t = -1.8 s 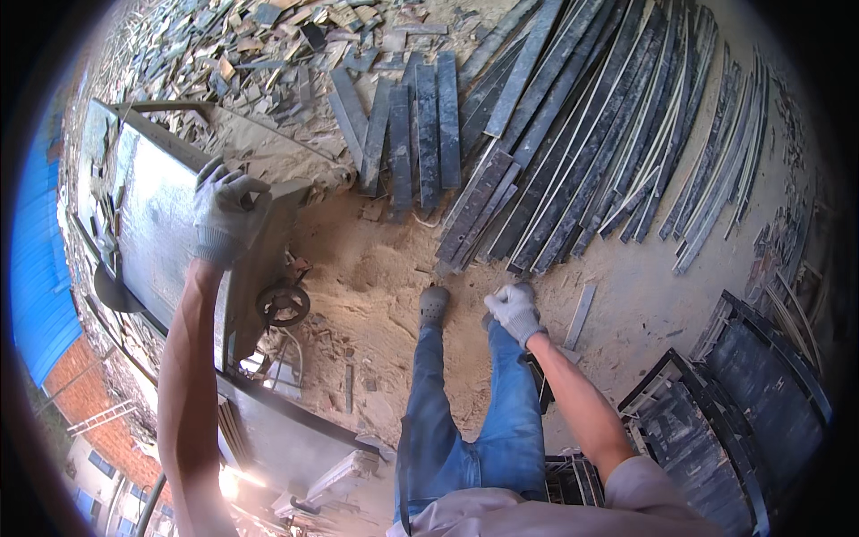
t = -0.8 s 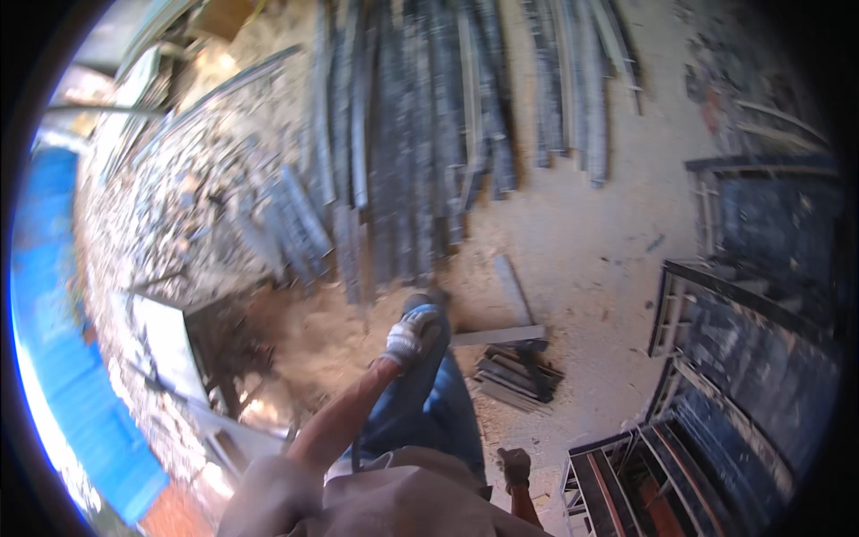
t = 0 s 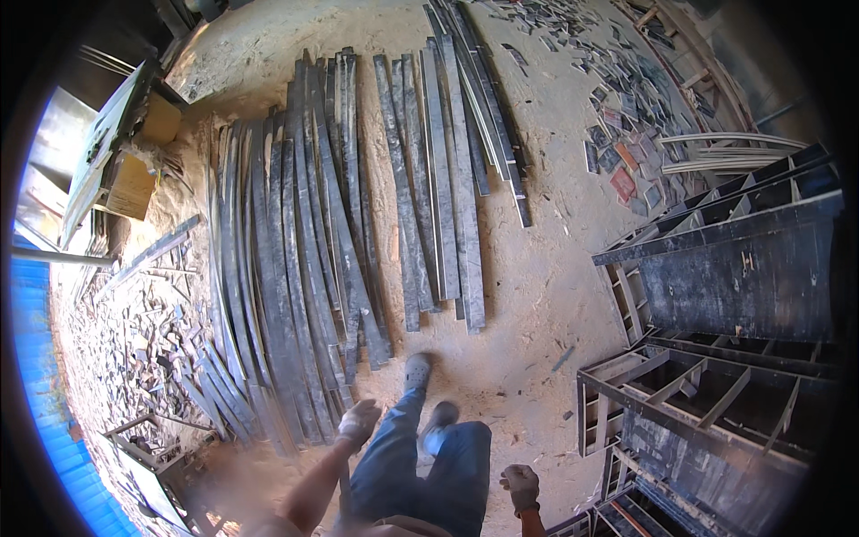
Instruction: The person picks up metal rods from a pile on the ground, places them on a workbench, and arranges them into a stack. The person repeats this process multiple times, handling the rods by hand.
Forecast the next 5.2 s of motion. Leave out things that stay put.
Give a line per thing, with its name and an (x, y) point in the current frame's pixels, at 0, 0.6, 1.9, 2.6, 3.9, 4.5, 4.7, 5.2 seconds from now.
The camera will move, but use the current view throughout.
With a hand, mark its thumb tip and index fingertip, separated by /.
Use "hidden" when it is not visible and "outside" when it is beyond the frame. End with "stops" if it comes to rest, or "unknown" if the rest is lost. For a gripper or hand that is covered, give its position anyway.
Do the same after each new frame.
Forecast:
bundle of long dark strips: (454, 181) (454, 181) (447, 203) (443, 219) (447, 198) (478, 225) (489, 223) (473, 222)
long mottled grey strip: (399, 188) (399, 188) (425, 236) (417, 244) (419, 231) (418, 245) stops
left hand: (376, 418)/(373, 407) (434, 345)/(414, 343) (430, 310)/(425, 310) (427, 308)/(415, 307) (426, 308)/(416, 311) (445, 303)/(424, 294) (457, 300)/(438, 289) (450, 296)/(432, 290)
right hand: (505, 471)/(507, 469) (492, 368)/(494, 370) (444, 294)/(461, 276) (445, 316)/(459, 299) (452, 309)/(458, 287) (493, 280)/(477, 276) (506, 278)/(493, 273) (485, 283)/(485, 278)

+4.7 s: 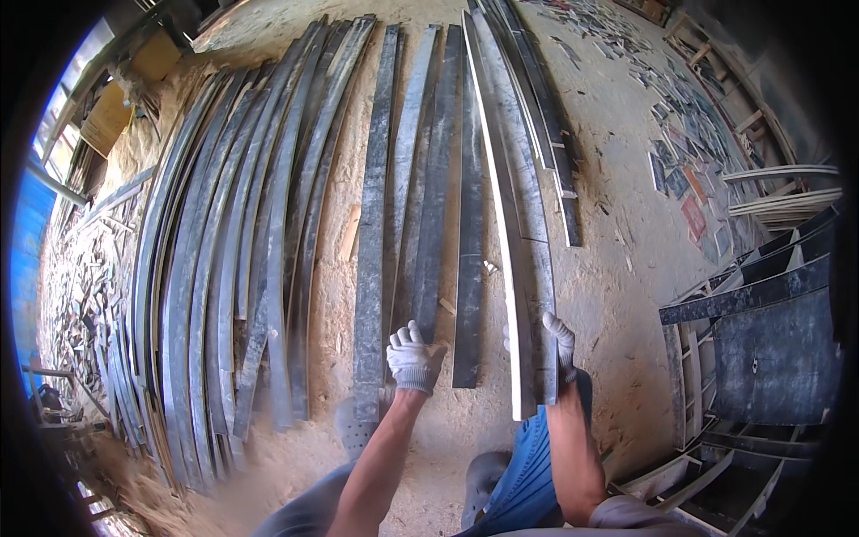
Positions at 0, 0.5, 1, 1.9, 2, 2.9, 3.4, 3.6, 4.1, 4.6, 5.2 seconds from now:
bundle of long dark strips: (518, 222) (491, 230) (454, 196) (457, 204) (465, 208) (456, 277) (483, 164) hidden hidden hidden hidden
left hand: (441, 349)/(409, 324) (430, 341)/(400, 325) (437, 359)/(427, 359) (444, 342)/(465, 348) (450, 348)/(468, 354) (448, 346)/(479, 361) (468, 405)/(584, 413) unknown
right hand: (543, 316)/(516, 303) (496, 326)/(498, 318) (438, 355)/(490, 330) (454, 345)/(475, 344) (452, 344)/(485, 338) (465, 318)/(505, 309) (471, 230)/(474, 240) (714, 87)/(625, 177) unknown

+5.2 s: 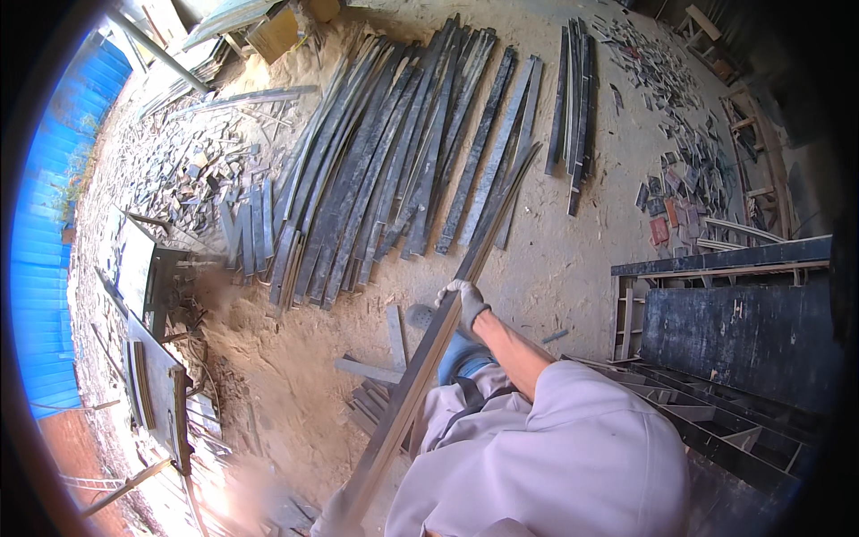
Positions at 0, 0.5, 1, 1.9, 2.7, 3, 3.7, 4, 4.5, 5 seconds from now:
bundle of long dark strips: (440, 329) (434, 61) (128, 135) (220, 335) (185, 341) (167, 355) (140, 395) (150, 378) (172, 345) (180, 352)
left hand: (365, 512)/(342, 471) (355, 362)/(318, 327) unknown
right hand: (451, 282)/(447, 288) (367, 224)/(369, 201) (389, 237)/(376, 206) (363, 292)/(361, 287) (276, 339)/(267, 313) (247, 355)/(240, 329) (192, 365)/(189, 357) (181, 325)/(173, 312) (181, 270)/(174, 270) (190, 283)/(187, 282)

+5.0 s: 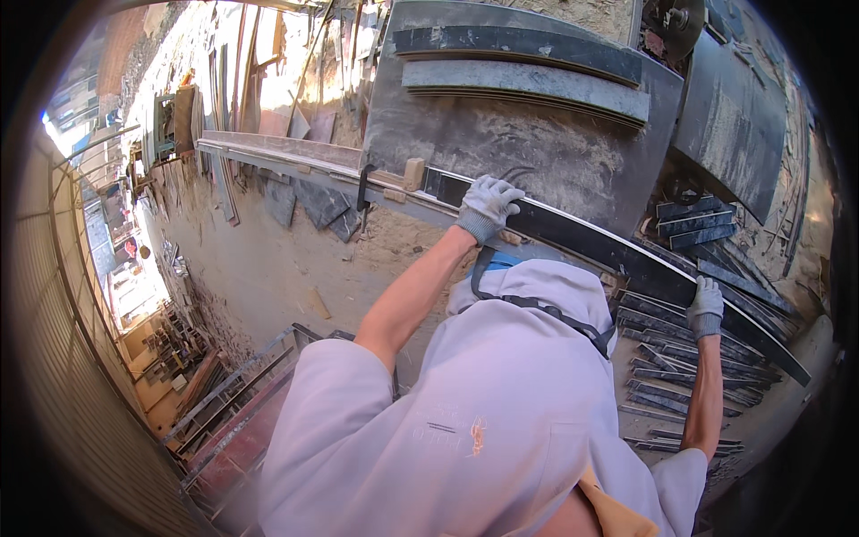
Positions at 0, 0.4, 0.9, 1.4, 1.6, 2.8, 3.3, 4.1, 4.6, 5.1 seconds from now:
bundle of long dark strips: (620, 255) (608, 254) (604, 252) (616, 264) (621, 268) (629, 275) (630, 270) (685, 337) (691, 321) (732, 294)
sliding saw table with fence: (517, 134) (517, 134) (517, 134) (517, 134) (541, 140) (538, 154) (541, 150) (522, 134) (521, 141) (523, 149)
left hand: (516, 210)/(520, 196) (509, 208)/(513, 195) (489, 201)/(494, 189) (485, 199)/(491, 185) (521, 227)/(528, 198) (523, 217)/(530, 203) (526, 215)/(531, 202) (535, 213)/(537, 197) (536, 219)/(536, 204) (540, 224)/(537, 214)
right hand: (698, 304)/(701, 279) (681, 300)/(685, 277) (665, 300)/(674, 269) (682, 302)/(684, 288) (681, 311)/(685, 295) (677, 309)/(684, 291) (680, 306)/(689, 288) (673, 339)/(681, 323) (684, 327)/(690, 305) (720, 297)/(728, 280)

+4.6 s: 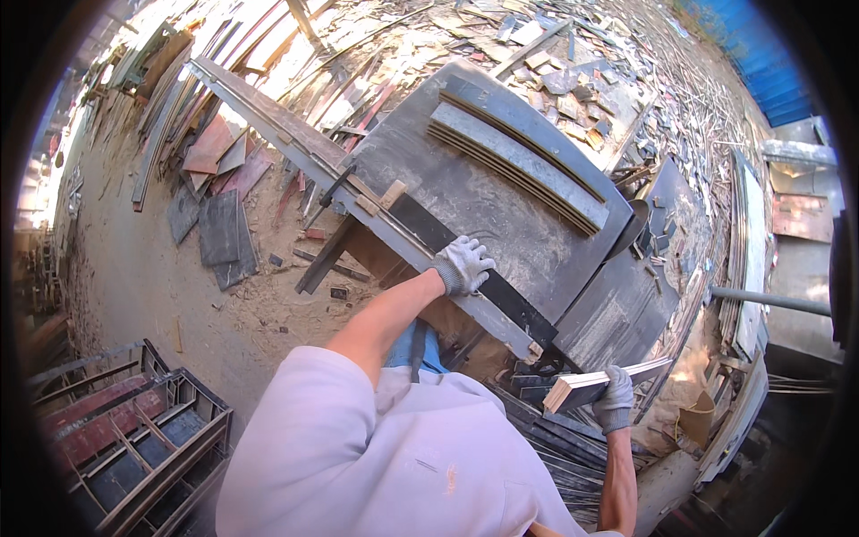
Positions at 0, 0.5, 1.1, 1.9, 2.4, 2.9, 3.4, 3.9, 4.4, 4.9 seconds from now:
bundle of long dark strips: (607, 383) (645, 360) (659, 339) (661, 350) (660, 349) (659, 341) (583, 324) (547, 332) (532, 350) (536, 355)
bunch of short black strips: (472, 271) (472, 270) (475, 270) (537, 219) (530, 167) (560, 165) stops
left hand: (485, 277)/(486, 265) (490, 281)/(488, 272) (498, 301)/(494, 281) (551, 243)/(544, 225) (541, 176)/(534, 164) (612, 231)/(588, 210) (389, 176)/(400, 175) (413, 184)/(407, 187) (469, 269)/(469, 255) (495, 304)/(505, 287)
right hand: (599, 388)/(607, 368) (635, 363)/(642, 350) (652, 340)/(658, 329) (658, 341)/(657, 341) (652, 356)/(664, 333) (646, 348)/(653, 323) (593, 333)/(605, 304) (614, 399)/(618, 382) (589, 417)/(596, 397) (581, 415)/(590, 397)

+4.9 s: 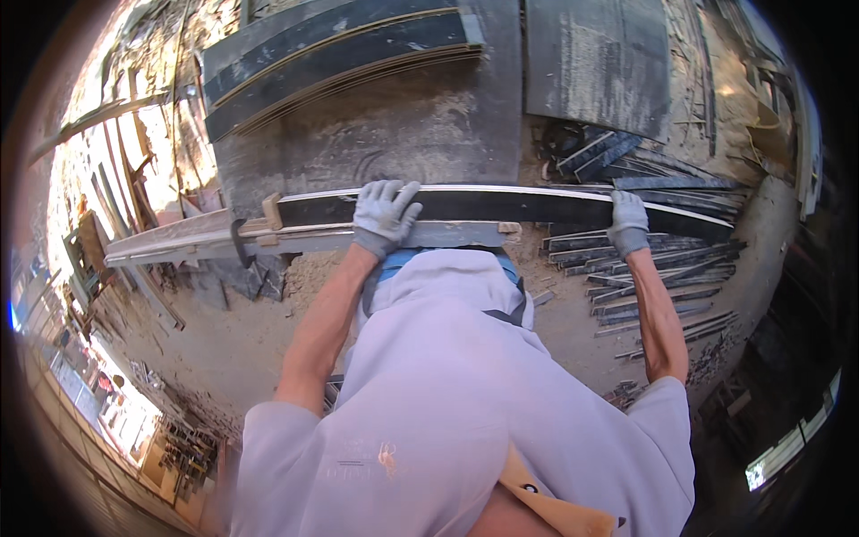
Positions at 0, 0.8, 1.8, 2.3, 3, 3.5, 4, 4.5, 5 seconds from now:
bundle of long dark strips: (510, 204) (527, 189) (644, 203) (625, 291) (588, 328) (486, 343) (467, 320) (458, 323) (465, 327)
bunch of short black strips: hidden hidden (418, 169) (403, 226) (383, 284) stops
sliding saw table with fence: (369, 128) (379, 111) (391, 97) (353, 139) (388, 273) (388, 273) (388, 273) (388, 273) (395, 278)
left hand: (419, 209)/(415, 185) (413, 191)/(414, 176) (409, 179)/(408, 163) (434, 245)/(415, 211) (399, 292)/(387, 275) (388, 355)/(383, 343) (362, 320)/(365, 312) (397, 335)/(395, 325) (438, 340)/(437, 329)
right hand: (616, 219)/(614, 196) (620, 202)/(624, 179) (622, 193)/(621, 174) (619, 299)/(619, 282) (585, 330)/(579, 316) (461, 335)/(460, 328) (578, 311)/(580, 292) (561, 317)/(561, 304) (559, 319)/(556, 306)

